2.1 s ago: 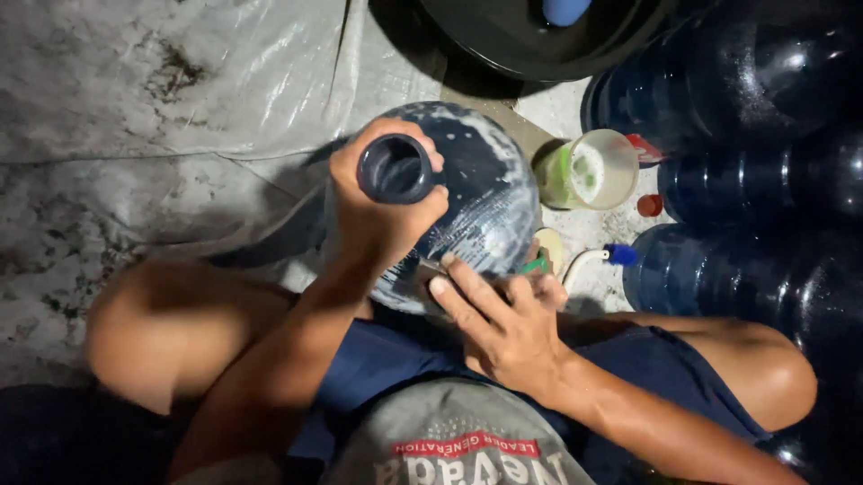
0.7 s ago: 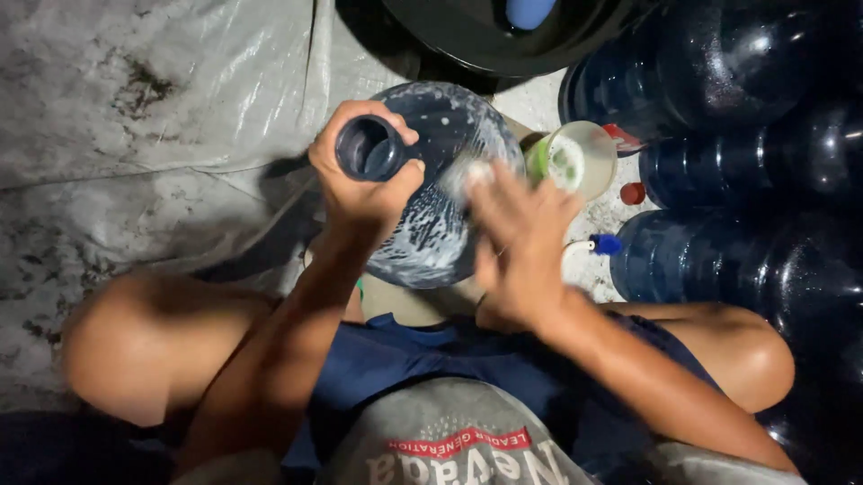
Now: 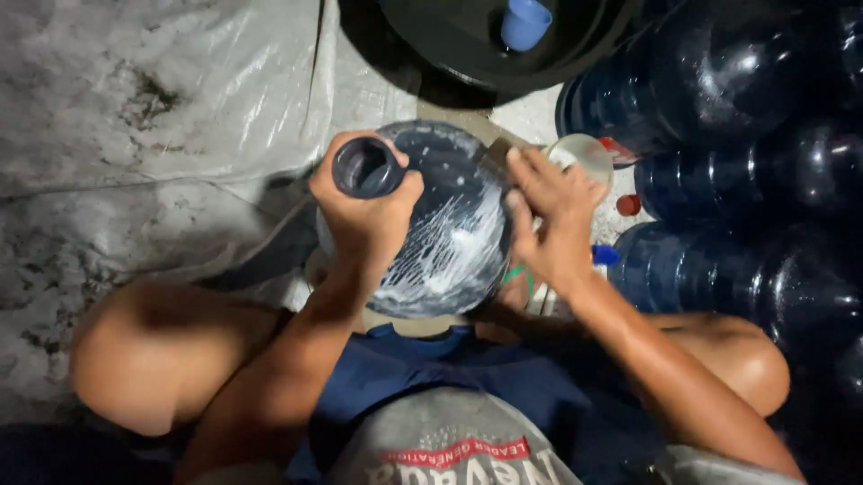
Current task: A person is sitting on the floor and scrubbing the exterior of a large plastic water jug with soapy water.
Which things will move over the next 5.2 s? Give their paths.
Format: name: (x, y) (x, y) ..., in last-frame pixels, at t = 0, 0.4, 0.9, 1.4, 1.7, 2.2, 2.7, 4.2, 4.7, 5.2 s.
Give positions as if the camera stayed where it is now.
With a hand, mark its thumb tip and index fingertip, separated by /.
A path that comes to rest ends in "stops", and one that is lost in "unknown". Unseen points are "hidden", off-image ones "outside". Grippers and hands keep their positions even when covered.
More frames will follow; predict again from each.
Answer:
large blue plastic water jug: (421, 218) (418, 225) (425, 230) (434, 238) (427, 227) (416, 171) (405, 163) (398, 169) (393, 180) (412, 214)
dark scrubbing sponge: (502, 162) (498, 189) (456, 209) (469, 146) (544, 162) (562, 169) (589, 137) (503, 193) (511, 202) (480, 192)
left hand: (409, 175)/(390, 153) (424, 200)/(411, 170) (434, 212)/(418, 182) (446, 220)/(434, 192) (411, 213)/(397, 174) (315, 106)/(272, 77) (298, 107)/(233, 109) (301, 111)/(245, 119) (283, 105)/(228, 123) (341, 128)/(304, 115)
right hand: (508, 210)/(498, 170) (502, 232)/(489, 193) (482, 241)/(460, 201) (474, 180)/(459, 146) (553, 189)/(548, 170) (567, 174)/(570, 168) (591, 148)/(594, 129) (498, 218)/(520, 192) (507, 221)/(522, 196) (477, 185)/(479, 188)

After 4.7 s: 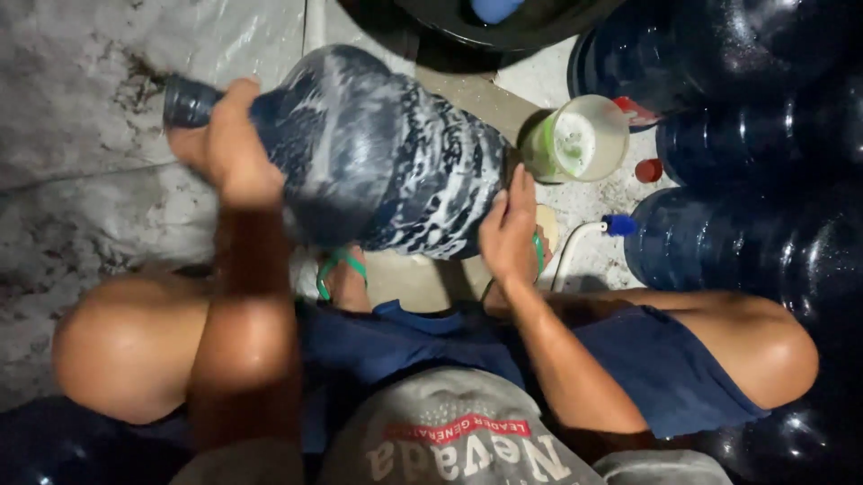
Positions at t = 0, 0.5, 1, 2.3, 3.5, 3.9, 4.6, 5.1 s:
large blue plastic water jug: (378, 155) (395, 191) (378, 169) (550, 110) (529, 108) (531, 125) (542, 155) (528, 129)
dark scrubbing sponge: (510, 172) (485, 161) (505, 235) (506, 76) outside (545, 17) (523, 32) (504, 70)
left hand: (249, 78)/(197, 101) (309, 101)/(269, 88) (243, 106)/(209, 133) (322, 155)/(324, 180) (512, 190)/(457, 50) (511, 204)/(405, 25) (509, 231)/(411, 47) (486, 195)/(422, 39)
right hand: (506, 193)/(523, 165) (481, 154)/(484, 157) (504, 246)/(520, 223) (529, 140)/(521, 64) (632, 89)/outside (591, 85)/(549, 12) (590, 101)/(529, 20) (572, 123)/(518, 55)

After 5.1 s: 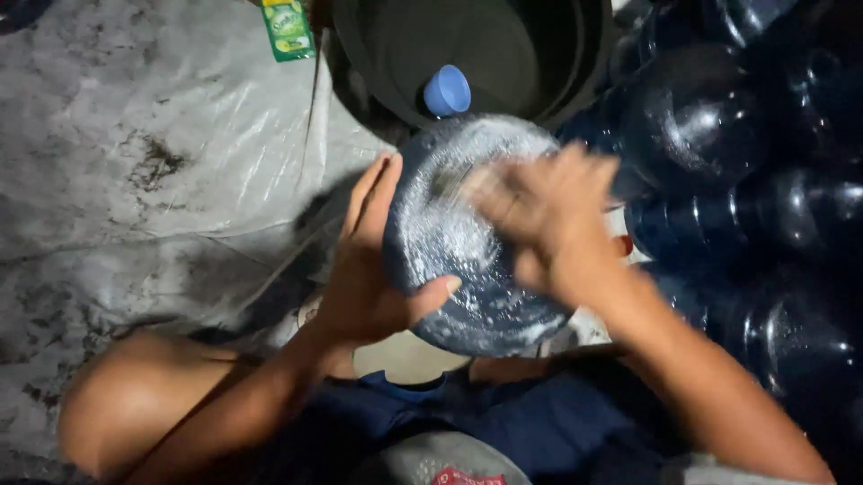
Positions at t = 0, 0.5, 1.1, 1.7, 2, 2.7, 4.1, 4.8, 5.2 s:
large blue plastic water jug: (483, 237) (466, 220) (469, 220) (470, 225) (464, 209) (443, 175) (434, 162) (447, 167) (438, 166)
dark scrubbing sponge: (461, 193) (535, 155) (542, 225) (498, 317) (538, 291) (540, 263) (565, 180) (538, 213) (497, 272)
left hand: (449, 290)/(397, 167) (421, 252)/(394, 164) (423, 247)/(396, 161) (422, 246)/(396, 163) (409, 230)/(380, 152) (382, 207)/(353, 135) (422, 218)/(417, 182) (470, 265)/(484, 213) (465, 274)/(472, 217)
right hand: (518, 234)/(472, 183) (549, 193)/(542, 179) (585, 260)/(538, 231) (553, 313)/(512, 286) (569, 307)/(559, 286) (524, 280)/(561, 259) (562, 234)/(567, 189) (556, 262)/(545, 222) (525, 310)/(514, 258)

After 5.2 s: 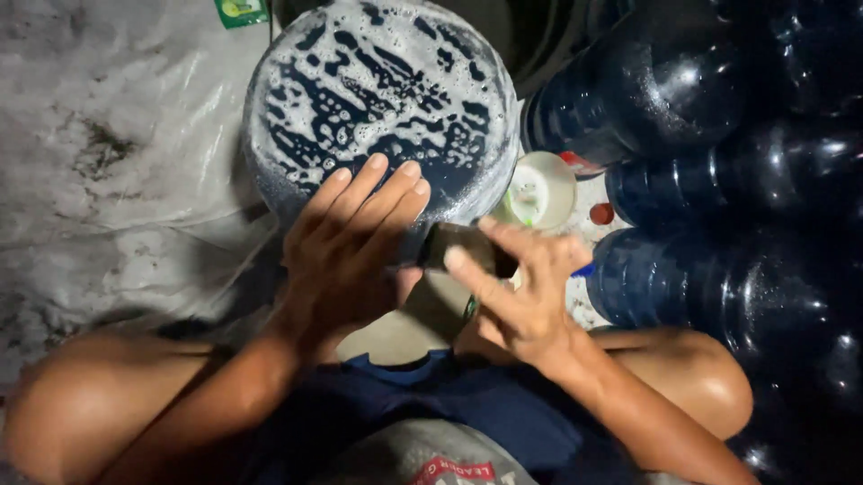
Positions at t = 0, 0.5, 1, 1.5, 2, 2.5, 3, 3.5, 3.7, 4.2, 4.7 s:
large blue plastic water jug: (383, 132) (393, 145) (416, 154) (398, 140) (391, 146) (419, 166) (437, 165) (441, 171) (447, 171) (414, 142) (399, 147)
dark scrubbing sponge: (461, 248) (538, 135) (476, 257) (542, 187) (471, 263) (548, 112) (520, 147) (518, 188) (518, 185) (551, 206) (501, 233)
left hand: (421, 254)/(428, 189) (420, 263)/(447, 218) (421, 271)/(443, 236) (430, 260)/(440, 225) (427, 261)/(437, 241) (443, 280)/(463, 265) (448, 305)/(436, 209) (434, 273)/(442, 213) (423, 273)/(444, 217) (423, 251)/(436, 198) (415, 258)/(444, 215)
right hand: (492, 288)/(479, 232) (557, 212)/(536, 148) (503, 290)/(491, 246) (511, 230)/(555, 194) (506, 272)/(495, 250) (565, 164)/(546, 117) (545, 184)/(528, 149) (547, 256)/(529, 205) (524, 277)/(519, 209) (533, 244)/(548, 239) (510, 273)/(508, 234)

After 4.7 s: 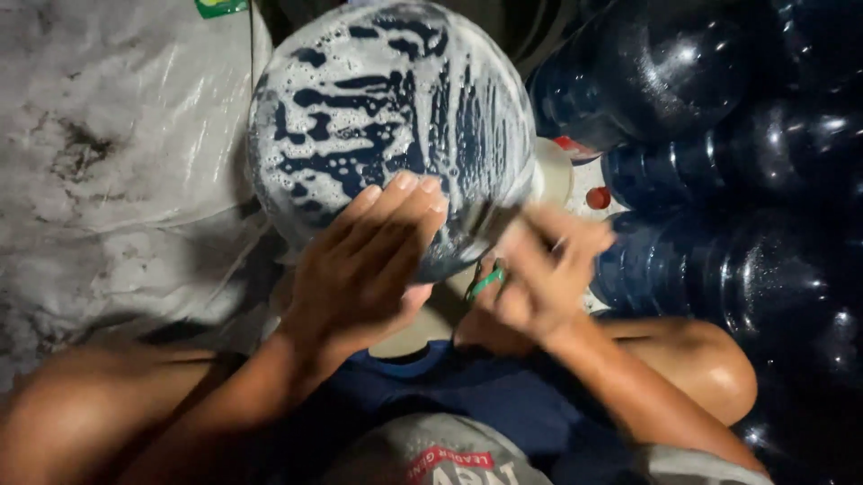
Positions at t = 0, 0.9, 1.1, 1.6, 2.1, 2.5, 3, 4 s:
large blue plastic water jug: (392, 141) (386, 145) (390, 142) (434, 167) (443, 165) (439, 163) (401, 140) (367, 139)
dark scrubbing sponge: (502, 229) (473, 265) (543, 144) (514, 204) (597, 126) (592, 141) (521, 242) (511, 210)
left hand: (412, 258)/(442, 213) (416, 266)/(442, 215) (420, 271)/(448, 223) (449, 299)/(468, 257) (448, 297)/(475, 265) (453, 304)/(472, 262) (449, 262)/(451, 232) (431, 264)/(442, 219)
right hand: (512, 271)/(509, 230) (490, 280)/(497, 239) (547, 228)/(540, 165) (555, 253)/(515, 190) (631, 184)/(580, 138) (587, 197)/(602, 150) (506, 261)/(555, 218) (480, 253)/(516, 223)

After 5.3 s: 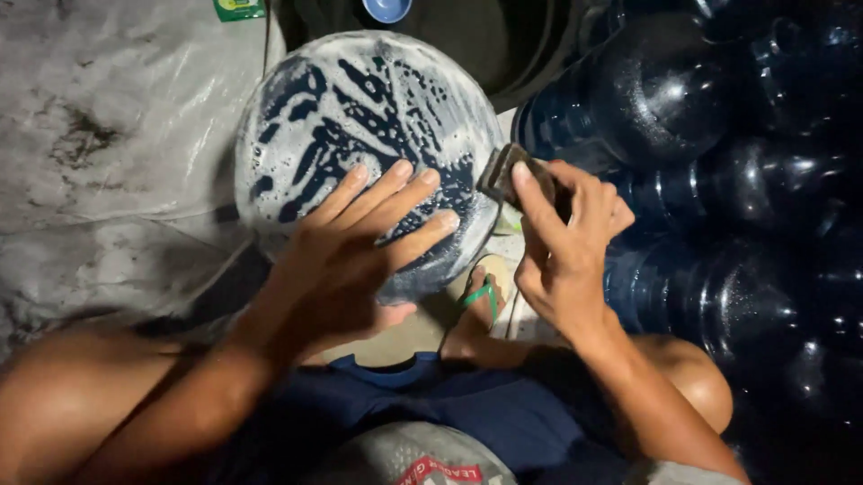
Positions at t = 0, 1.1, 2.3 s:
large blue plastic water jug: (371, 164) (426, 184) (420, 174)
dark scrubbing sponge: (514, 178) (478, 265) (567, 234)
left hand: (407, 315)/(451, 222) (434, 319)/(447, 277) (437, 305)/(455, 267)
right hand: (527, 245)/(513, 185) (520, 299)/(492, 252) (551, 253)/(599, 221)

